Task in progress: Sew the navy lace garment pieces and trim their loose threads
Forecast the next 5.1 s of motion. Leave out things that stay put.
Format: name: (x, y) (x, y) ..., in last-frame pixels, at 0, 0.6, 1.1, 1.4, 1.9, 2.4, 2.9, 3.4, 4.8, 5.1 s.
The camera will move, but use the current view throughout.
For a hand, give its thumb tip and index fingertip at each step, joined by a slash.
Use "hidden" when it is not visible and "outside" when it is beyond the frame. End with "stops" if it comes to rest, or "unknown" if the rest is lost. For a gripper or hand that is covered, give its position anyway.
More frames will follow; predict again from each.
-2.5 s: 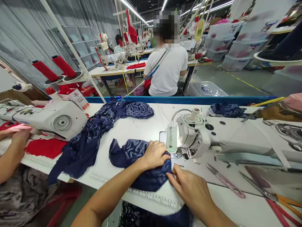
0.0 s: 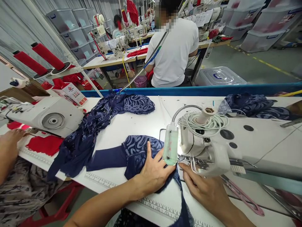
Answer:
navy lace bra piece: (143, 160) (143, 161) (151, 158) (148, 152) (147, 153) (146, 155) (148, 156) stops
left hand: (169, 168)/(177, 162) (171, 166)/(176, 159) (152, 174)/(161, 175) (166, 168)/(165, 162) (166, 165)/(172, 166) (173, 172)/(176, 167) (173, 164)/(174, 165) (176, 168)/(174, 170) (172, 180)/(179, 175) (171, 177)/(178, 172)

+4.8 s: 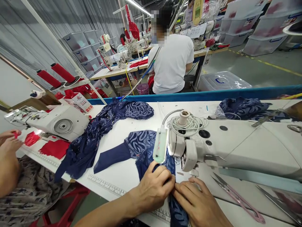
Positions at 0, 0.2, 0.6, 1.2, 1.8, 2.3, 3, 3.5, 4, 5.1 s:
navy lace bra piece: (147, 158) (146, 156) (146, 154) (146, 150) (151, 145) (150, 145) (153, 145) (154, 143) (154, 142) (151, 144)
left hand: (168, 182)/(175, 177) (167, 179)/(174, 174) (168, 180)/(174, 175) (166, 171)/(173, 168) (153, 165)/(163, 159) (157, 159)/(160, 161) (166, 169)/(172, 170) (168, 166)/(171, 164) (170, 170)/(170, 173) (168, 171)/(171, 168)
right hand: (185, 196)/(170, 191) (184, 196)/(169, 190) (185, 196)/(170, 190) (190, 194)/(172, 181) (178, 186)/(182, 190) unknown

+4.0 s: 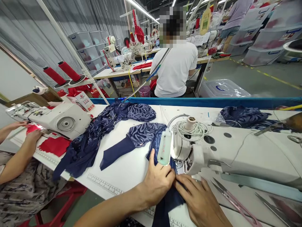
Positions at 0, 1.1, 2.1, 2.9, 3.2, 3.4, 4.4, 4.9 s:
navy lace bra piece: (156, 145) (154, 147) (156, 142) (154, 138) (154, 138) (153, 138) (152, 134) (143, 150)
left hand: (172, 173)/(171, 177) (169, 175)/(172, 172) (170, 175)/(172, 177) (167, 172)/(172, 173) (167, 176)/(174, 174) (168, 178)/(176, 174) (165, 162)/(168, 164) (148, 184)/(152, 183)
right hand: (189, 196)/(173, 182) (182, 196)/(169, 186) (186, 194)/(171, 186) (187, 191)/(172, 180) (189, 189)/(174, 180) (193, 181)/(176, 168) (188, 178)/(177, 169) (170, 180)/(154, 171)

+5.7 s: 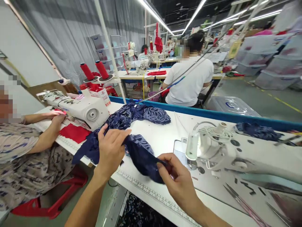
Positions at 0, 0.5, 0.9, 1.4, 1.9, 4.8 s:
navy lace bra piece: (142, 158) (156, 172) (158, 164) (157, 161) (157, 159) hidden
left hand: (126, 139)/(136, 134) (179, 162)/(180, 162) (192, 177)/(191, 159) (188, 174)/(192, 164) (186, 173)/(187, 166) unknown
right hand: (161, 163)/(159, 161) (192, 197)/(185, 186) (195, 191)/(188, 185) (199, 191)/(189, 183) (200, 191)/(189, 182) unknown

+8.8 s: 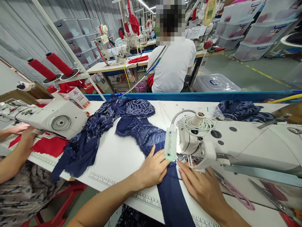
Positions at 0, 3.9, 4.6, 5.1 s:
navy lace bra piece: (154, 145) (180, 183) (178, 179) (176, 182)
left hand: (166, 167)/(176, 158) outside/(161, 200) outside/(182, 188) outside/(184, 197)

